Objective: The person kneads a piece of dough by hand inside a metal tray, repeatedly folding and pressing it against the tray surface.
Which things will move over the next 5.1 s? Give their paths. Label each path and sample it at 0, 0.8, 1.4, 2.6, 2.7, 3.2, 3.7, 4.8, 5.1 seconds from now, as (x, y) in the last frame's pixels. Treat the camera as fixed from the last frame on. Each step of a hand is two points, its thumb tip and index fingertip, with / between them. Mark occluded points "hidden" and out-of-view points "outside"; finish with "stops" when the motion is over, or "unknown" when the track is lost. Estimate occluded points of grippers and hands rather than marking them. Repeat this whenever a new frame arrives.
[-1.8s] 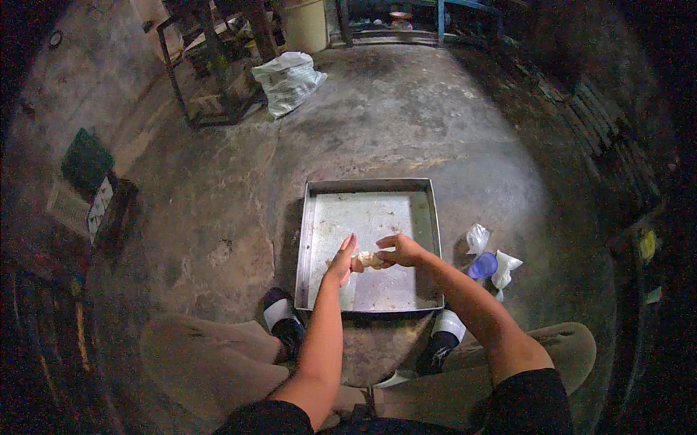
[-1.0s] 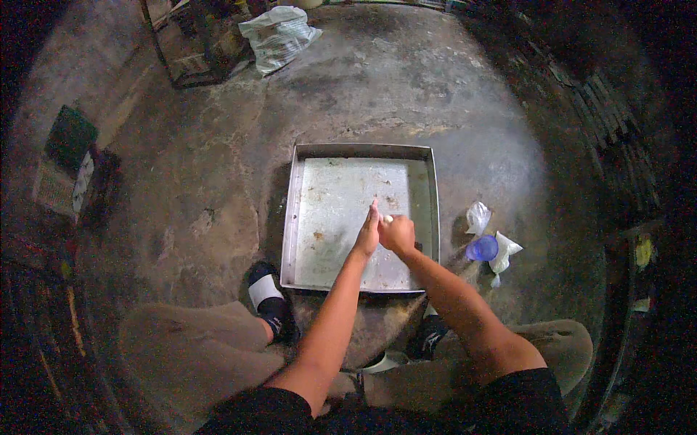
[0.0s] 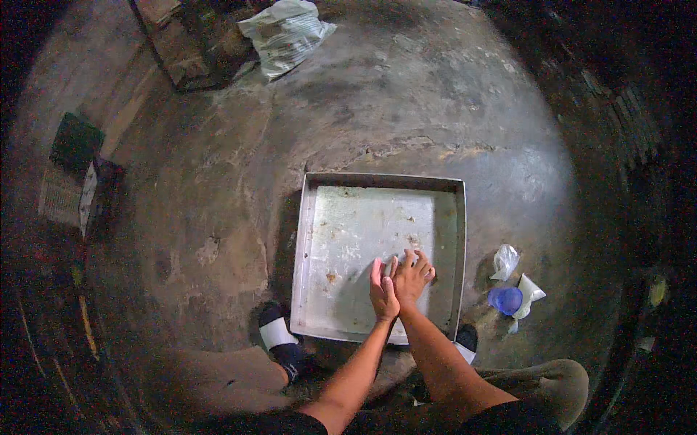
piece of dough: hidden (413, 280) (406, 278) (392, 269) (387, 272) (386, 302) (378, 272) (392, 271) (391, 272)
left hand: (387, 276)/(377, 259) (385, 266)/(377, 251) (396, 249)/(384, 234) (377, 250)/(373, 237) (368, 262)/(366, 250) (386, 286)/(385, 281) (367, 282)/(375, 261) (384, 274)/(378, 264) (387, 270)/(379, 258)
right hand: (397, 260)/(411, 251) (387, 246)/(409, 232) (430, 248)/(444, 238) (394, 272)/(410, 253) (386, 275)/(402, 256) (393, 295)/(400, 287) (379, 292)/(385, 273) (401, 273)/(406, 265) (396, 282)/(398, 278)

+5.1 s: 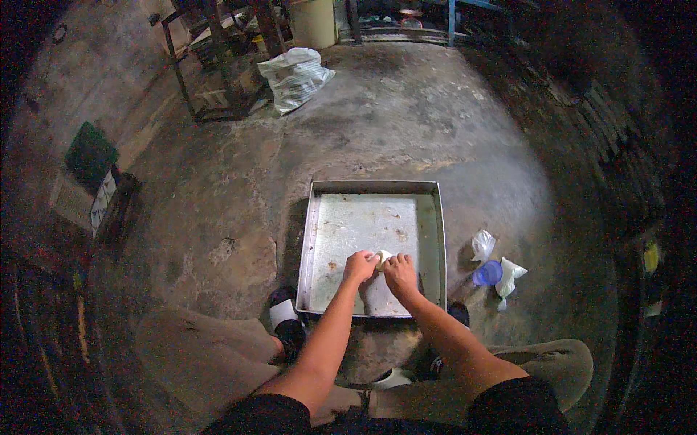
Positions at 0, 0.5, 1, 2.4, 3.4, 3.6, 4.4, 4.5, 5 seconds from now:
piece of dough: (382, 261) (384, 262) hidden hidden hidden hidden (375, 246) (375, 255) (402, 266)
left hand: (379, 260)/(372, 253) (372, 263)/(373, 260) (366, 277)/(366, 278) (368, 262)/(375, 252) (351, 276)/(355, 267) (343, 254)/(344, 249) (360, 254)/(353, 245) (367, 258)/(358, 247) (392, 271)/(391, 257)
right hand: (387, 269)/(389, 266) (399, 238)/(404, 229) (377, 235)/(390, 229) (379, 255)/(382, 261) (364, 252)/(372, 246) (360, 246)/(377, 233) (387, 212)/(390, 208) (403, 217)/(397, 214) (416, 244)/(409, 246)

